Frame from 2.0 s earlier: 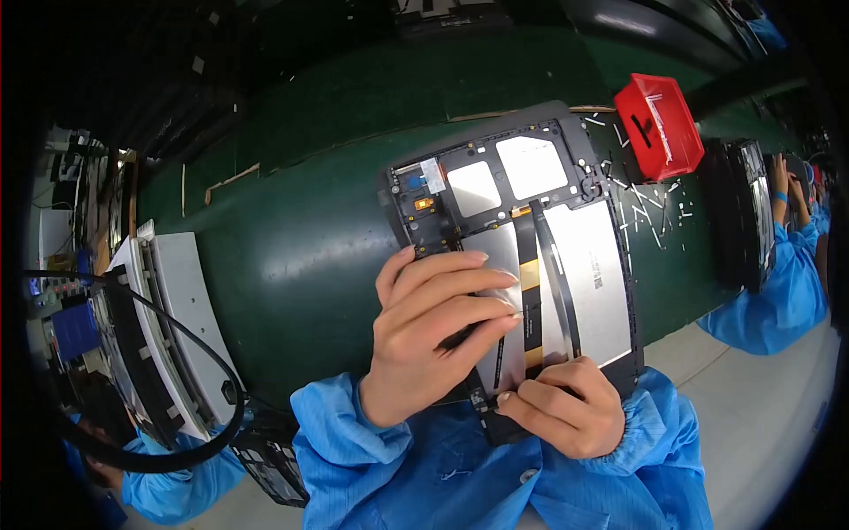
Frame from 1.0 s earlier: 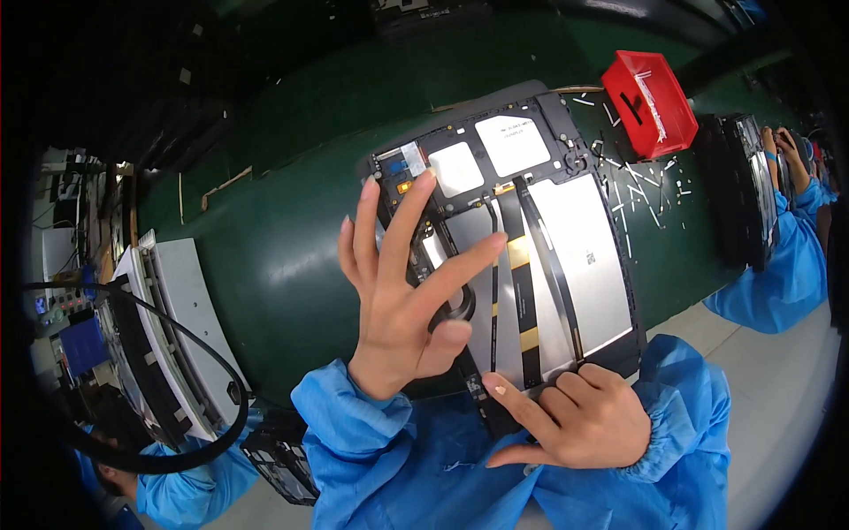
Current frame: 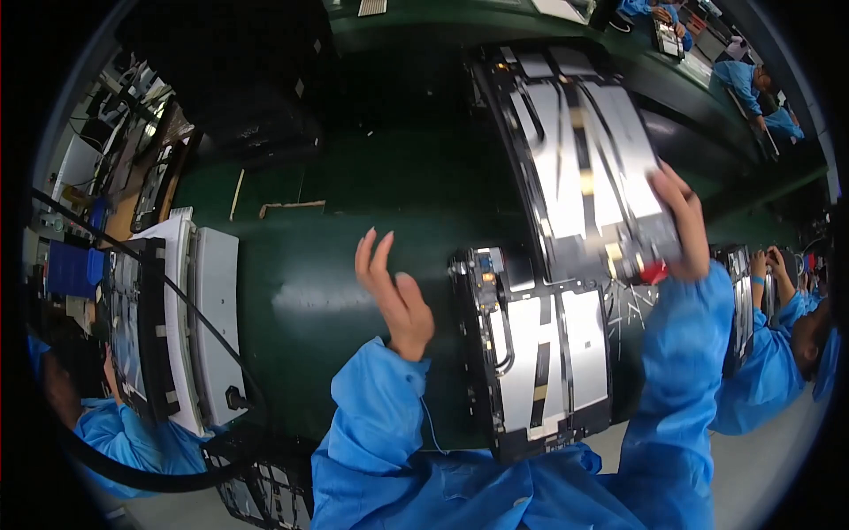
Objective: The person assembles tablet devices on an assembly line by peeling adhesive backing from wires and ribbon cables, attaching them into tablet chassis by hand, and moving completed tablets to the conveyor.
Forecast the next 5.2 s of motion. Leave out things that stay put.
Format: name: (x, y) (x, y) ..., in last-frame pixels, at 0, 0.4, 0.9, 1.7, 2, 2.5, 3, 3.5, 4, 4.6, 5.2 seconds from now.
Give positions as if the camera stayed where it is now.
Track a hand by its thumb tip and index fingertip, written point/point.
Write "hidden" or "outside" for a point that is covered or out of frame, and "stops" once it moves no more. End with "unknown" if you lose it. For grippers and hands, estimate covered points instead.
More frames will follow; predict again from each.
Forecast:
open tablet chassis: (581, 152) (522, 77) (525, 83) (525, 83) (525, 83) hidden hidden hidden hidden hidden hidden
thin black ribbon cable: (558, 159) (505, 73) (519, 82) hidden hidden hidden hidden hidden hidden hidden hidden
thin black ribbon cable: hidden hidden hidden (591, 337) (663, 396) (636, 412) (569, 378) (532, 380) (531, 365) (540, 365) (527, 359)
black plastic pry tool: hidden hidden hidden (604, 322) (683, 414) (611, 462) (526, 425) (522, 431) stops
left hand: (406, 276)/(390, 235) (416, 252)/(410, 225) (392, 248)/(403, 235) (425, 406)/(437, 388) (573, 472)/(586, 435) (546, 498)/(545, 520) (483, 483)/(489, 430) (471, 439)/(483, 439) (481, 426)/(479, 421) stops
right hand: (659, 176)/(645, 159) (562, 85)/(563, 85) (651, 215)/(660, 219) (604, 331)/(608, 330) (653, 411)/(655, 413) (565, 492)/(560, 480) (521, 430)/(530, 415) (518, 436)/(524, 420) stops

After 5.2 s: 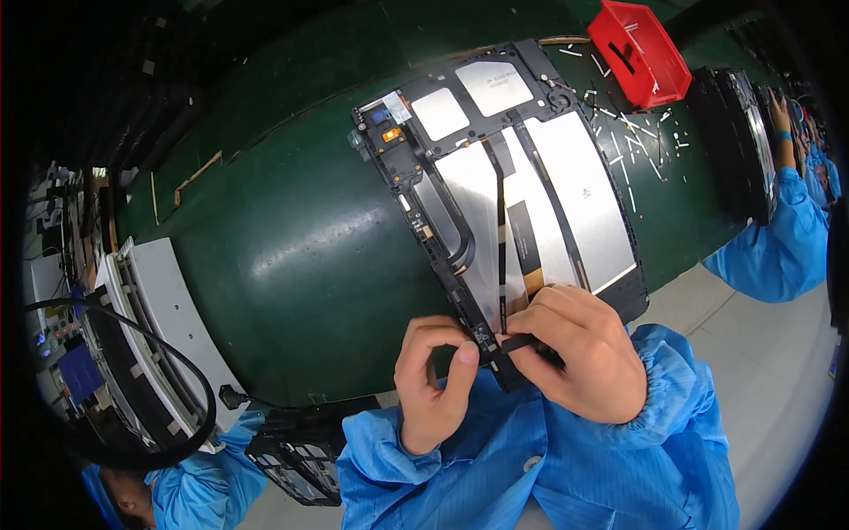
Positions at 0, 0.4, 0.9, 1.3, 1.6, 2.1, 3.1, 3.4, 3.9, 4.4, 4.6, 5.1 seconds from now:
thin black ribbon cable: (503, 238) (490, 234) (471, 244) (482, 243) (468, 254) (473, 242) (462, 241) (437, 390) (495, 241) (482, 360) (476, 375) (506, 363)
black plastic pry tool: (519, 343) (518, 342) (517, 345) (518, 344) (517, 349) (523, 345) (519, 348) (511, 375) (535, 365) (518, 365) (518, 360) (597, 389)
left hand: (470, 344)/(463, 341) (484, 344)/(469, 337) (466, 343)/(466, 339) (464, 338)/(465, 338) (465, 338)/(468, 338) (473, 339)/(469, 335) (480, 338)/(466, 337) (467, 360)/(471, 354) (443, 363)/(463, 352) (474, 394)/(477, 374) (476, 388)/(475, 367) (498, 376)/(493, 359)
right hand: (517, 351)/(520, 327) (517, 349)/(518, 329) (514, 352)/(510, 329) (516, 352)/(508, 330) (518, 349)/(511, 329) (524, 350)/(512, 327) (519, 352)/(510, 333) (498, 384)/(491, 360) (515, 349)/(511, 318) (490, 377)/(513, 344) (486, 363)/(513, 339) (522, 395)/(521, 368)

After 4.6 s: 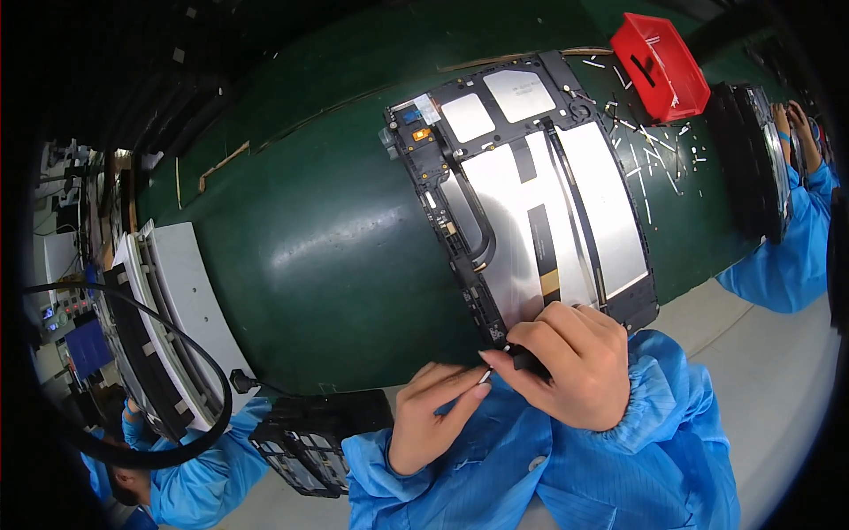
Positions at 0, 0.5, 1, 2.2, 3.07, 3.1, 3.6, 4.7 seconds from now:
thin black ribbon cable: (487, 374) (515, 362) (537, 373) (463, 306) (516, 267) (516, 265) (512, 245) (509, 237)
black plastic pry tool: (528, 360) (602, 391) hidden hidden hidden hidden hidden hidden
left hand: (485, 387)/(486, 366) (507, 376)/(504, 358) (532, 379)/(549, 359) (505, 300)/(501, 290) (511, 257)/(508, 253) (511, 257)/(509, 252) (509, 260)/(507, 239) (506, 250)/(495, 187)
right hand: (497, 362)/(525, 339) (530, 393)/(531, 366) (707, 260)/(697, 257) (550, 348)/(534, 324) (545, 356)/(527, 336) (545, 356)/(528, 337) (537, 352)/(527, 337) (521, 410)/(527, 324)

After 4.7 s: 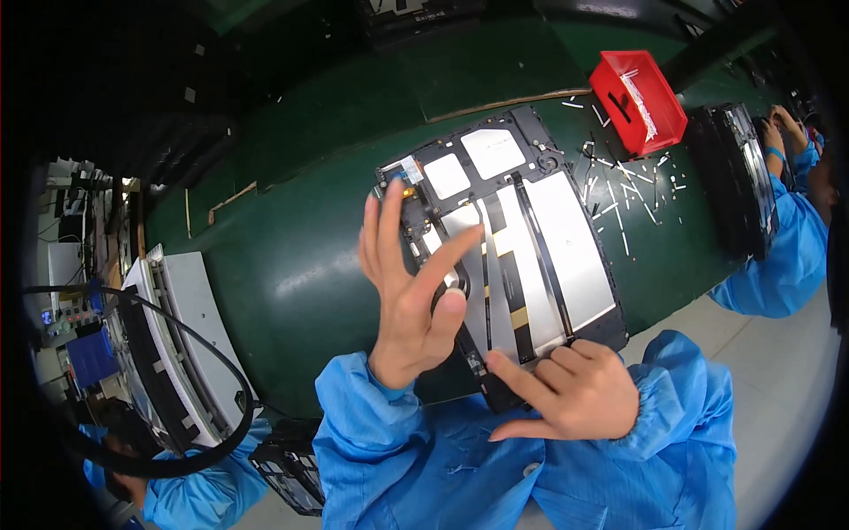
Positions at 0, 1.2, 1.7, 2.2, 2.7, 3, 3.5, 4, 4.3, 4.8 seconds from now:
open tablet chassis: (504, 252) outside outside stops
thin black ribbon cable: (486, 278) outside outside stops
thin black ribbon cable: hidden hidden hidden hidden hidden hidden hidden hidden (597, 193) (624, 178)
black plastic pry tool: hidden hidden hidden (607, 209) (622, 205) (627, 199) (640, 196) (632, 192) (624, 210) (667, 206)
left hand: (477, 294)/(472, 234) (341, 218)/(333, 186) (331, 215)/(346, 190) (355, 233)/(363, 210) (422, 310)/(422, 283) (482, 334)/(487, 311) (504, 342)/(510, 325) (514, 340)/(524, 322) (518, 338)/(528, 320) (532, 342)/(543, 320)
right hand: (500, 432)/(504, 356) outside (517, 9)/(521, 1) (614, 216)/(624, 216) (621, 212)/(626, 208) (625, 205)/(636, 205) (637, 200)/(640, 191) (626, 196)/(629, 167) (624, 212)/(624, 203) (643, 188)/(651, 188)

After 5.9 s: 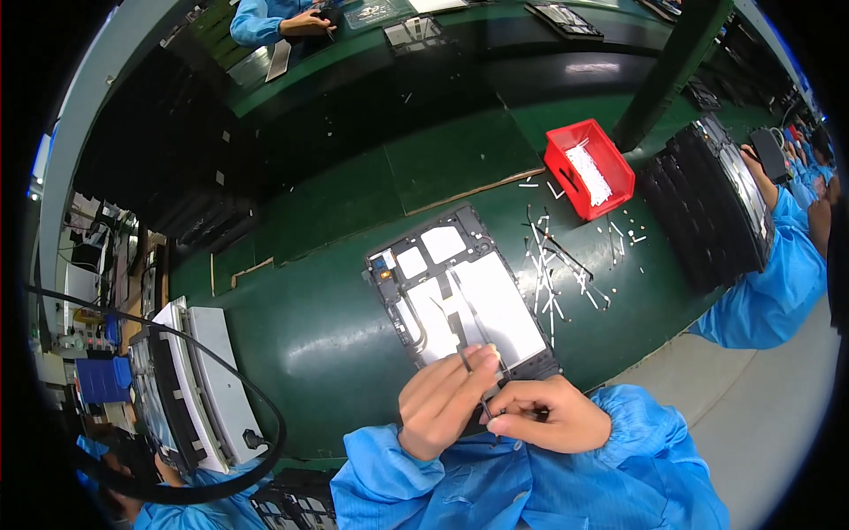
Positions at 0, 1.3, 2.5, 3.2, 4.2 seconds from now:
thin black ribbon cable: (467, 358) (522, 354) (457, 333) (442, 398) (452, 434)
black plastic pry tool: (537, 413) (510, 393) (462, 393) (455, 398) (487, 431)
left hand: (483, 375)/(488, 355) (428, 444)/(447, 405) (436, 396)/(433, 393) (447, 400)/(436, 394) (440, 411)/(434, 393)
right hand: (494, 429)/(493, 421) (474, 389)/(484, 384) (465, 401)/(460, 387) (451, 410)/(443, 397) (468, 430)/(449, 420)

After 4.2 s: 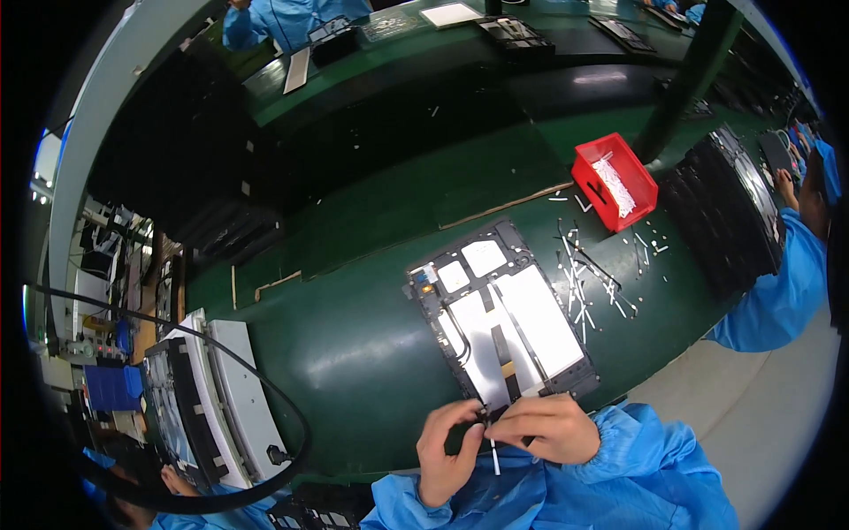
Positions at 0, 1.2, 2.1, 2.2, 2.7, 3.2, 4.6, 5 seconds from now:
open tablet chassis: (500, 325) (500, 325) (500, 325) (500, 325) (500, 325) (500, 325) (431, 122) (424, 117)
thin black ribbon cable: (492, 444) (486, 380) (489, 360) (489, 360) (487, 343) (481, 344) (407, 127) (408, 120)
black plastic pry tool: (528, 439) (534, 393) hidden hidden hidden hidden (489, 104) (490, 94)
left hand: (478, 423)/(473, 405) (481, 375)/(475, 369) (484, 352)/(483, 346) (485, 352)/(482, 345) (482, 357)/(473, 339) (471, 359)/(476, 320) (370, 321)/(363, 282) (381, 307)/(383, 275)
right hand: (508, 439)/(491, 430) (519, 411)/(507, 394) (517, 417)/(501, 402) (515, 417)/(501, 405) (514, 415)/(503, 403) (494, 435)/(498, 388) (467, 112)/(470, 106) (474, 92)/(475, 105)

